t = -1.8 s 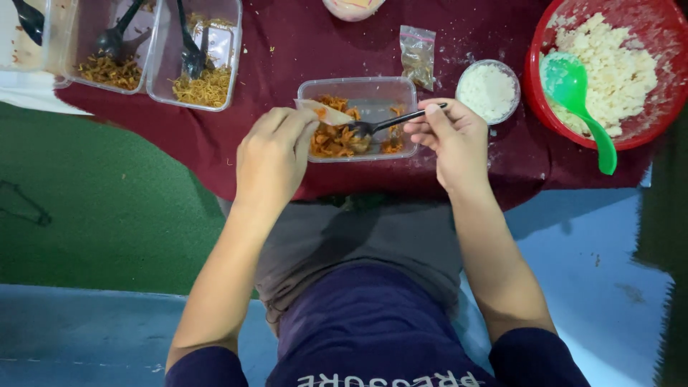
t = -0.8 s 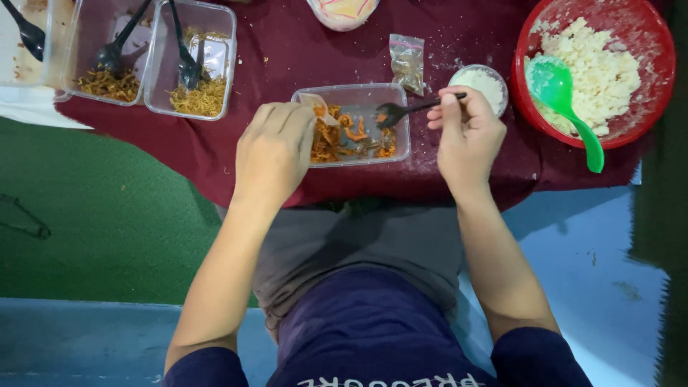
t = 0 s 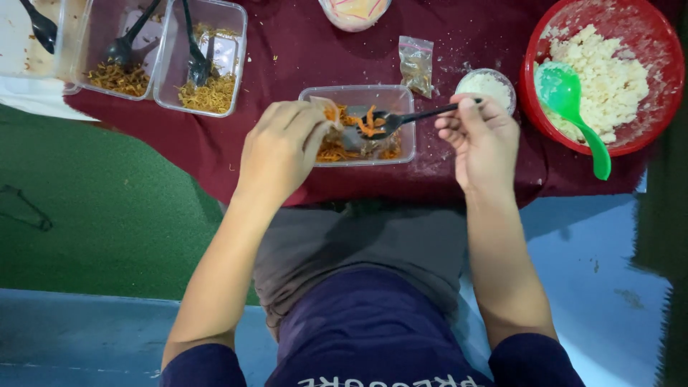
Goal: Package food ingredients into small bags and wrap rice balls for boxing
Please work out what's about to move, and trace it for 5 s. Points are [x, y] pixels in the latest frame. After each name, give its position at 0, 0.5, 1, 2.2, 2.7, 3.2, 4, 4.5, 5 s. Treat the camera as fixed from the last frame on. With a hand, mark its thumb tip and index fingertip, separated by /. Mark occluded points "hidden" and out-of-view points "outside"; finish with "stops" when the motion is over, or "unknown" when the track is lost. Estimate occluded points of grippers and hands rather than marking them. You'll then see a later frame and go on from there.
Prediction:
black plastic spork: [409, 117] [409, 109] [400, 84] [370, 110] [372, 113] [417, 97] [407, 91] [366, 125] [411, 111]
small zip bag of orange shreds: [327, 112] [354, 123] [354, 130] [317, 120] [323, 126] [335, 120] [327, 117] [311, 125] [319, 116]
left hand: [324, 121]/[324, 119] [350, 131]/[346, 128] [339, 137]/[348, 126] [311, 132]/[307, 133] [315, 135]/[313, 136] [330, 128]/[328, 130] [313, 132]/[315, 130] [301, 132]/[298, 132] [317, 123]/[316, 123]
right hand: [465, 102]/[453, 100] [451, 60]/[439, 69] [442, 23]/[426, 33] [407, 102]/[396, 99] [409, 105]/[398, 100] [479, 83]/[466, 82] [450, 74]/[434, 75] [403, 108]/[392, 106] [467, 94]/[455, 93]

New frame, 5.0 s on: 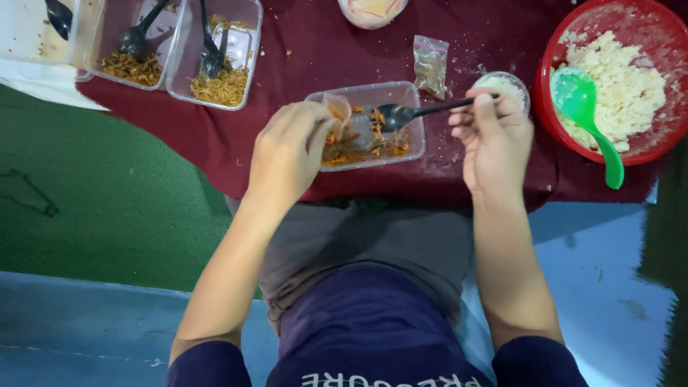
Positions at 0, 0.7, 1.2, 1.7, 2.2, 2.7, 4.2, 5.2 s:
black plastic spork: [426, 111] [432, 103] [378, 125] [425, 106] [422, 99] [397, 127] [424, 115] [422, 115]
small zip bag of orange shreds: [335, 112] [343, 114] [325, 104] [334, 106] [356, 116] stops
left hand: [332, 119]/[332, 119] [322, 133]/[335, 122] [318, 105]/[319, 111] [327, 107]/[329, 109] [347, 124]/[347, 135] [343, 123]/[339, 141] [354, 127]/[349, 133] [349, 113]/[342, 114]
right hand: [484, 96]/[472, 95] [484, 97]/[467, 96] [416, 114]/[405, 111] [485, 98]/[472, 93] [478, 101]/[464, 92] [427, 129]/[416, 127] [489, 99]/[468, 103] [459, 108]/[450, 107]

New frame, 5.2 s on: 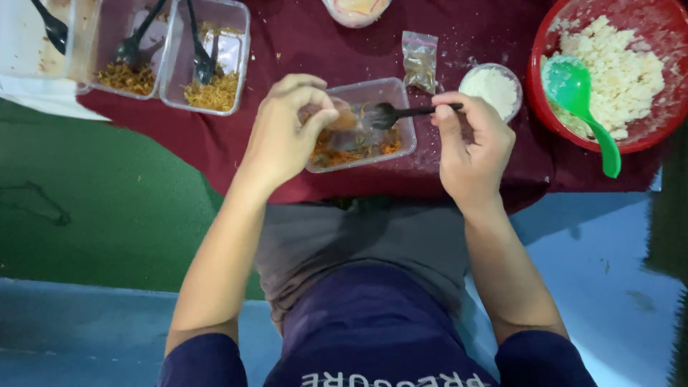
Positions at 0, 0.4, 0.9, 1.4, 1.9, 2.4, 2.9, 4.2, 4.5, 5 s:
black plastic spork: [409, 112] [378, 142] [381, 133] stops
small zip bag of orange shreds: [340, 115] [337, 105] [387, 195] [394, 196] [389, 197] [385, 203] [391, 198] [311, 86] [335, 92] [325, 123]
small zip bag of brown food: [419, 60] [419, 60] [419, 60] [419, 60] [419, 60] [419, 60] [419, 60] [412, 46] [391, 81] [361, 120]
left hand: [338, 113]/[331, 114] [327, 100]/[322, 105] [388, 183]/[384, 183] [387, 191]/[386, 189] [386, 194]/[384, 188] [381, 197]/[381, 201] [386, 186]/[383, 188] [279, 69]/[285, 77] [334, 97]/[336, 85] [351, 117]/[347, 107]
right hand: [444, 103]/[436, 102] [397, 153]/[406, 145] [392, 181]/[389, 176] [398, 186]/[396, 184] [393, 187]/[391, 187] [389, 196]/[386, 198] [392, 186]/[391, 190] [413, 64]/[421, 61] [394, 84]/[388, 81] [388, 92]/[391, 65]

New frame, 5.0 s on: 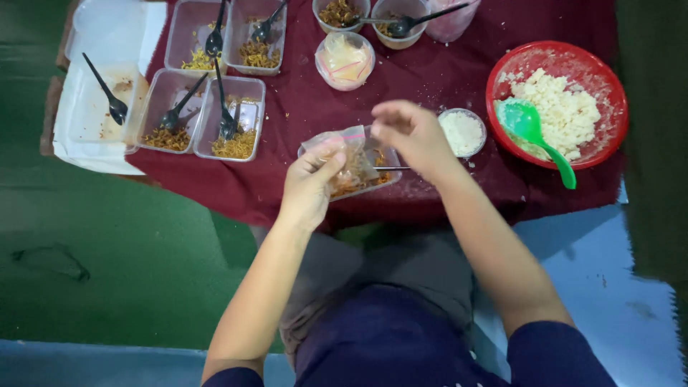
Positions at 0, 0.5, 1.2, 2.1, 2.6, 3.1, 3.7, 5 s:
small zip bag of orange shreds: [325, 159] [362, 202] [357, 122] outside outside outside outside outside
small zip bag of brown food: [353, 154] [376, 203] [376, 130] outside outside outside outside outside
small round clear plastic cup: [460, 133] [460, 133] [452, 122] outside outside outside outside outside
molded portion of white rice: [460, 133] [460, 133] [452, 119] outside outside outside outside outside
left hand: [345, 153]/[342, 146] [371, 203]/[373, 195] [366, 121]/[366, 120] outside outside outside outside outside
right hand: [372, 131]/[373, 112] [446, 172]/[482, 153] [428, 141]/[485, 103] outside outside outside outside outside

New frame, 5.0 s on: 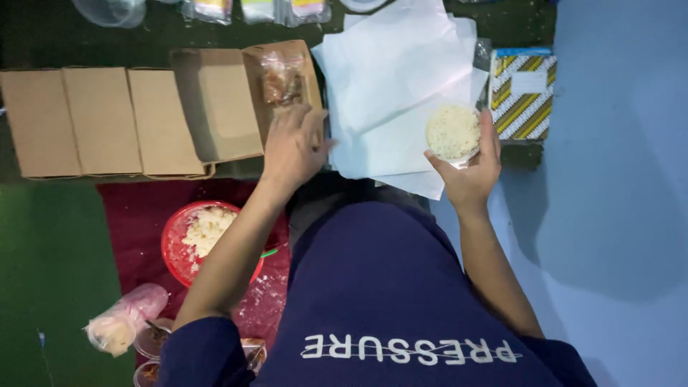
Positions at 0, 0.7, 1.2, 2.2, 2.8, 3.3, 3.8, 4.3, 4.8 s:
small round clear plastic cup: [454, 133] [508, 147] [533, 152] [403, 112] [408, 111] [411, 112] [406, 112] stops
molded portion of white rice: [453, 131] [507, 146] [533, 152] [403, 112] [408, 111] [411, 112] [406, 112] stops
white wrapping paper sheet: [396, 84] [393, 94] [388, 102] [396, 105] stops
left hand: [335, 142]/[321, 116] [377, 117]/[371, 80] [377, 160]/[384, 158] [363, 191]/[367, 181] [398, 156]/[385, 92] [407, 143]/[401, 88] [400, 143]/[402, 89] stops
right hand: [427, 152]/[490, 115] [474, 163]/[544, 137] [516, 173]/[570, 150] [388, 143]/[424, 84] [427, 129]/[434, 93] [411, 138]/[435, 103] [394, 143]/[412, 102] [389, 142]/[400, 103] [385, 139]/[400, 100]

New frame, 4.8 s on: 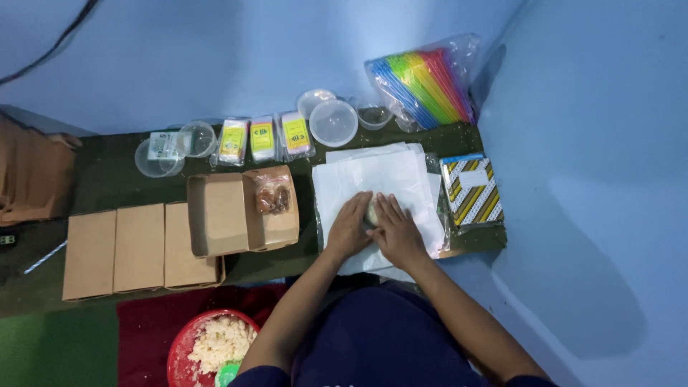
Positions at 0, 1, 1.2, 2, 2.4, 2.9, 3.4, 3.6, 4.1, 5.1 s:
small round clear plastic cup: [375, 211] [378, 210] [374, 213] [376, 211] [373, 212] [379, 209] [377, 204] [378, 204] [379, 204] [474, 182]
left hand: [375, 234]/[371, 193] [378, 231]/[370, 194] [377, 235]/[369, 194] [381, 232]/[369, 195] [381, 237]/[369, 195] [381, 231]/[372, 193] [377, 218]/[368, 191] [376, 214]/[364, 188] [375, 212]/[362, 189] [358, 276]/[357, 255]
right hand: [365, 232]/[373, 201] [371, 225]/[386, 192] [366, 233]/[375, 201] [373, 224]/[380, 196] [369, 233]/[374, 204] [384, 214]/[390, 196] [381, 214]/[387, 199] [381, 214]/[389, 197] [382, 212]/[389, 199] [466, 200]/[468, 205]

